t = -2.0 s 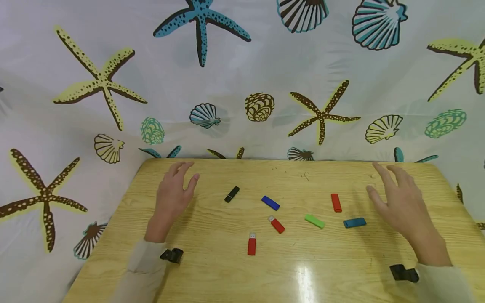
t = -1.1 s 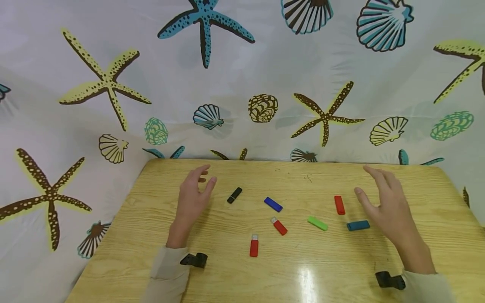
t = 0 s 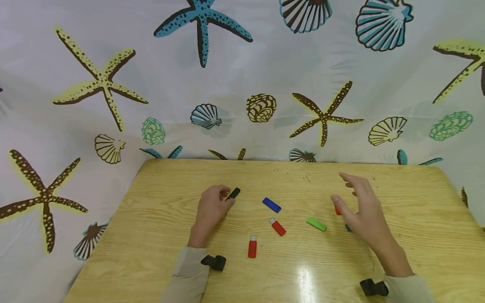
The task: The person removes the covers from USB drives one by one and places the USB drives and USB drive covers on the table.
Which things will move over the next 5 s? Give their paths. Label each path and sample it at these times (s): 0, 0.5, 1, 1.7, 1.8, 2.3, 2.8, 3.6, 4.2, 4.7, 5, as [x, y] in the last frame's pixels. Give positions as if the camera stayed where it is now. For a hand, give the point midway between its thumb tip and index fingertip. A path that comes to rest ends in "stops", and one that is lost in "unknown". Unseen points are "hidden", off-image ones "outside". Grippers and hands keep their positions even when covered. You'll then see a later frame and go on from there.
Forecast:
black USB drive: [235, 193] [237, 193] [243, 194] [254, 191] [256, 192] [263, 191] [275, 195] [282, 201] [286, 200] stops
black USB drive cover: [228, 199] [229, 198] [235, 198] [246, 196] [247, 196] [254, 196] [265, 198] [272, 201] [275, 199] stops
left hand: [222, 190] [223, 192] [227, 192] [237, 190] [238, 190] [245, 190] [255, 193] [262, 197] stops
right hand: [315, 182] [307, 184] [296, 186] [280, 187] [278, 187] [268, 188] [265, 191] [269, 195] stops

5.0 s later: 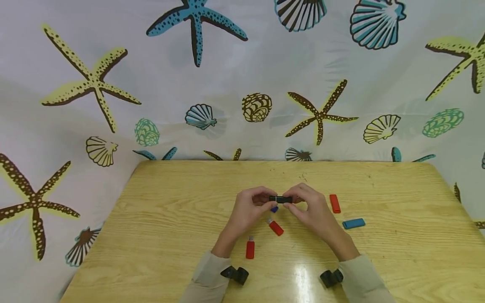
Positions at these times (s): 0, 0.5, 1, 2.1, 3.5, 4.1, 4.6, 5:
black USB drive: [284, 199] [284, 199] [285, 199] [284, 202] [303, 191] [298, 189] [296, 185] [295, 180]
black USB drive cover: [273, 199] [273, 198] [274, 199] [273, 201] [256, 187] [260, 185] [262, 182] [266, 176]
left hand: [261, 195] [261, 194] [262, 195] [257, 195] [244, 184] [248, 182] [250, 179] [253, 173]
right hand: [267, 197] [268, 196] [269, 197] [269, 198] [286, 189] [282, 187] [279, 182] [278, 178]

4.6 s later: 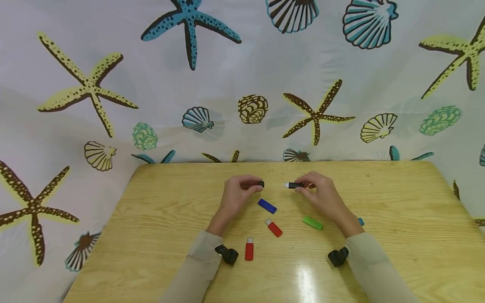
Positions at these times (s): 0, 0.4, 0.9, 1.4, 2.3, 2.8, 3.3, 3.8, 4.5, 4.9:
black USB drive: [294, 185] [293, 181] [291, 178] [287, 174] stops
black USB drive cover: [261, 183] [264, 177] [264, 175] [265, 174] [270, 174] stops
left hand: [248, 180] [251, 174] [251, 173] [253, 173] [257, 173] [257, 172] [257, 172] [252, 172] [248, 182] [249, 193]
right hand: [277, 183] [277, 179] [274, 175] [272, 172] [269, 172] [270, 173] [270, 172] [272, 172] [274, 174] [271, 179]

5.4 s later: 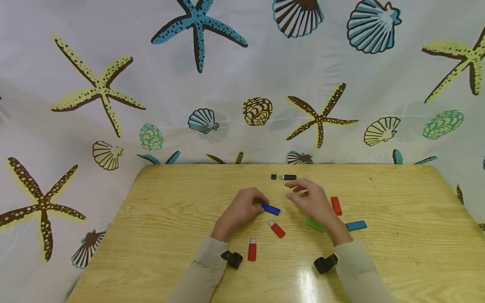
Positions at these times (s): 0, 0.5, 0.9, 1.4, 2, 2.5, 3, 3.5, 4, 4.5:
dark blue USB drive: [274, 210] [274, 212] [274, 208] [281, 205] [285, 204] stops
dark blue USB drive cover: [265, 206] [264, 211] [266, 209] [271, 207] [274, 204] stops
left hand: [252, 200] [252, 205] [254, 205] [257, 203] [260, 199] stops
right hand: [270, 186] [267, 193] [263, 198] [263, 200] [266, 200] stops

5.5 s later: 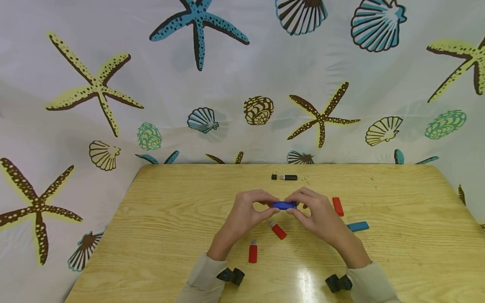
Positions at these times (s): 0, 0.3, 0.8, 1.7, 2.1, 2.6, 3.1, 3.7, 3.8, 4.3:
dark blue USB drive: [288, 205] [288, 204] [302, 196] [306, 195] [304, 196] [302, 197] [301, 197] [298, 191] [297, 190] [295, 186]
dark blue USB drive cover: [276, 205] [274, 204] [259, 195] [258, 195] [258, 196] [261, 198] [264, 197] [266, 192] [267, 191] [270, 187]
left hand: [264, 200] [259, 199] [247, 191] [247, 191] [246, 191] [249, 194] [253, 193] [254, 188] [254, 187] [257, 184]
right hand: [269, 201] [271, 201] [284, 194] [287, 192] [286, 193] [284, 194] [284, 193] [280, 187] [279, 187] [277, 184]

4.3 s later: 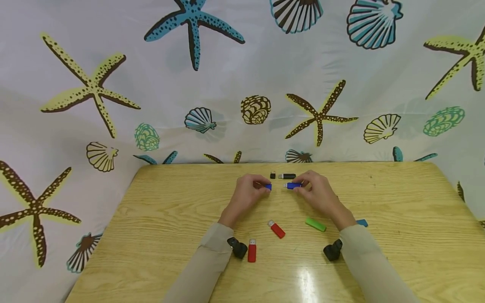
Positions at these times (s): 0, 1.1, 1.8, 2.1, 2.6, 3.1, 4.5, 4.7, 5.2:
left hand: [255, 184] [259, 181] [259, 181] [259, 180] [257, 180] [258, 184] [249, 209] [246, 213] [242, 230]
right hand: [276, 183] [272, 182] [272, 182] [272, 181] [274, 180] [280, 182] [277, 202] [275, 203] [270, 208]

